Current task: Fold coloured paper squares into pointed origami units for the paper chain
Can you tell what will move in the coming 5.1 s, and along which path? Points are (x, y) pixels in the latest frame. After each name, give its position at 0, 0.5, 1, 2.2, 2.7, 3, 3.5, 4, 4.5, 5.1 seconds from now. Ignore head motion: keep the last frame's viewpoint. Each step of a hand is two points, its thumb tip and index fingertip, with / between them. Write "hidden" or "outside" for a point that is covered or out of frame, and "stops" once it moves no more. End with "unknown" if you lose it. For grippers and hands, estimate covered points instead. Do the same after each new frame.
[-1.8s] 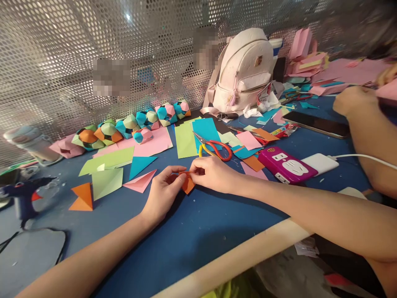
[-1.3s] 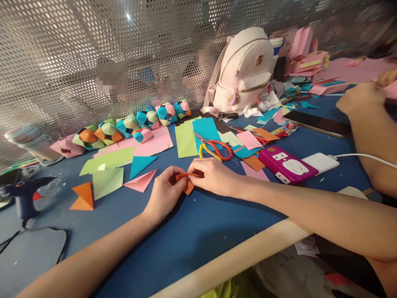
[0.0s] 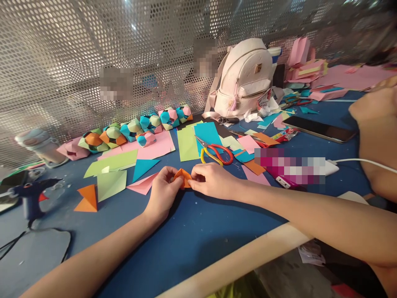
small orange origami unit: (183, 177) (184, 179) (185, 180) (184, 175) (183, 175) (182, 176) (176, 170) (178, 171) (175, 159) (175, 159)
creased pink paper square: (142, 185) (142, 185) (142, 185) (142, 185) (142, 185) (150, 179) (157, 193) (182, 206) (185, 182) (192, 172)
left hand: (184, 178)/(179, 176) (184, 175)/(182, 176) (182, 178)/(180, 177) (159, 156)/(158, 154) (147, 183)/(150, 175) (152, 174)/(145, 179) (157, 185)/(152, 190) (172, 202)/(168, 209) (181, 171)/(175, 174) (178, 170)/(172, 165)
right hand: (190, 181)/(198, 184) (190, 172)/(200, 180) (193, 175)/(200, 181) (194, 162)/(201, 170) (189, 178)/(182, 169) (190, 182)/(188, 182) (190, 175)/(183, 164) (195, 179)/(183, 179) (187, 165)/(185, 163) (191, 169)/(197, 172)

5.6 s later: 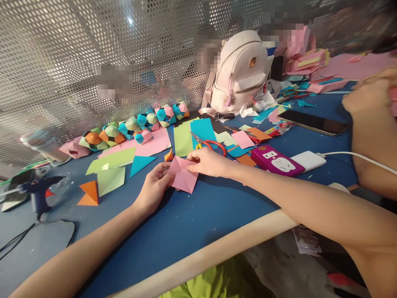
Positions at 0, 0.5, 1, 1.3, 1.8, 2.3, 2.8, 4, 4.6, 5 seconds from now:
creased pink paper square: (183, 175) (191, 177) (190, 186) (189, 189) (189, 190) (191, 189) (192, 190) (196, 184) (199, 185) (195, 187)
left hand: (178, 171)/(176, 168) (180, 179)/(180, 172) (178, 182)/(180, 180) (178, 184)/(180, 186) (177, 187)/(179, 188) (178, 187)/(179, 188) (177, 189)/(180, 188) (196, 208)/(211, 199) (197, 209)/(195, 202) unknown
right hand: (189, 170)/(190, 169) (199, 171)/(190, 172) (197, 175)/(192, 180) (198, 181)/(195, 190) (201, 189)/(200, 197) (202, 191)/(201, 198) (203, 191)/(204, 200) (215, 193)/(212, 200) (228, 195)/(205, 197) (229, 196)/(204, 197)

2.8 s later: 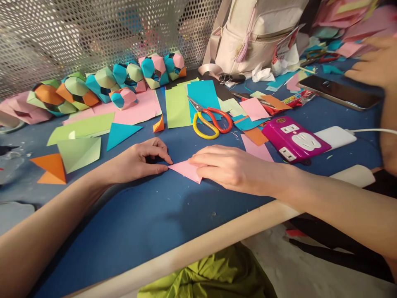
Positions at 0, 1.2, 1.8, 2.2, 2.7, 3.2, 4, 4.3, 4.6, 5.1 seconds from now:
creased pink paper square: (188, 171) (193, 165) (197, 166) (192, 168) (193, 167) (199, 166) (194, 167) (197, 166) (177, 140) (171, 134)
left hand: (167, 168)/(171, 165) (192, 193)/(212, 182) (193, 192)/(190, 183) unknown
right hand: (201, 171)/(201, 180) (216, 173)/(210, 181) (231, 176)/(202, 178) (231, 177)/(200, 177) (220, 167)/(202, 168) (237, 155)/(219, 151) (226, 153)/(216, 161) (229, 146)/(213, 147) (214, 137)/(207, 133) (186, 144)/(186, 144)

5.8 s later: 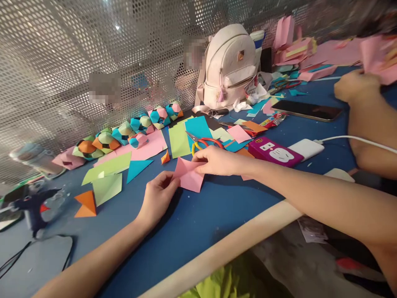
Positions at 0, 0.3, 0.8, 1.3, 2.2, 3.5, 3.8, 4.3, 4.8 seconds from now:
creased pink paper square: (189, 175) (191, 180) (191, 183) (191, 188) (197, 188) (193, 175) (180, 166) (180, 173) (181, 176)
left hand: (181, 178)/(181, 181) (179, 182)/(180, 187) (178, 184)/(180, 186) (176, 186)/(178, 187) (193, 201)/(198, 200) (182, 176)/(182, 180) (174, 171)/(172, 175) (173, 170)/(172, 170) (179, 174)/(182, 167)
right hand: (198, 171)/(194, 172) (203, 170)/(195, 174) (201, 173)/(198, 180) (200, 179)/(197, 187) (204, 177)/(206, 184) (199, 157)/(195, 160) (190, 162)/(191, 141) (195, 177)/(184, 149) (189, 171)/(181, 156)

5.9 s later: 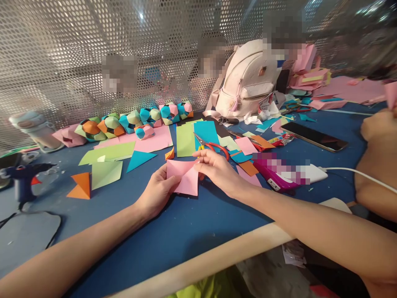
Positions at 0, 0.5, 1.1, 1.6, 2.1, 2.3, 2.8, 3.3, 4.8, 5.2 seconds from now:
creased pink paper square: (184, 177) (186, 179) (190, 184) (189, 186) (186, 180) (186, 184) (183, 187) (186, 190) (189, 187) (191, 190)
left hand: (186, 177)/(184, 170) (185, 180)/(186, 172) (187, 175)/(189, 180) (188, 176)/(189, 185) (184, 173)/(184, 180) (185, 174)/(185, 177) (183, 171)/(180, 172) (185, 172)/(180, 177) (189, 174)/(187, 175) (188, 173)/(185, 176)
right hand: (194, 166)/(192, 157) (194, 165)/(193, 156) (190, 167)/(190, 169) (187, 171)/(185, 173) (186, 173)/(189, 177) (188, 173)/(191, 178) (185, 175)/(191, 182) (188, 179)/(194, 184) (189, 180)/(194, 183) (190, 175)/(193, 182)

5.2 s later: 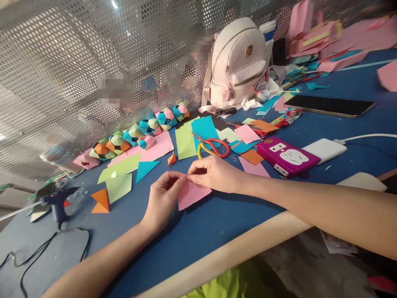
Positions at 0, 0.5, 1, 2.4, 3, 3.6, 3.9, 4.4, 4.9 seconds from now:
left hand: (185, 176)/(185, 179) (187, 177)/(187, 181) (189, 179)/(187, 184) (186, 188)/(188, 185) (193, 187)/(187, 187) (193, 184)/(189, 185) (192, 185)/(189, 188) (192, 183)/(187, 188) (189, 179)/(188, 183)
right hand: (189, 178)/(193, 183) (191, 180)/(192, 182) (192, 181)/(192, 183) (198, 183)/(192, 190) (194, 185)/(188, 191) (192, 181)/(198, 189) (190, 184)/(195, 188) (193, 179)/(193, 187) (193, 178)/(191, 183)

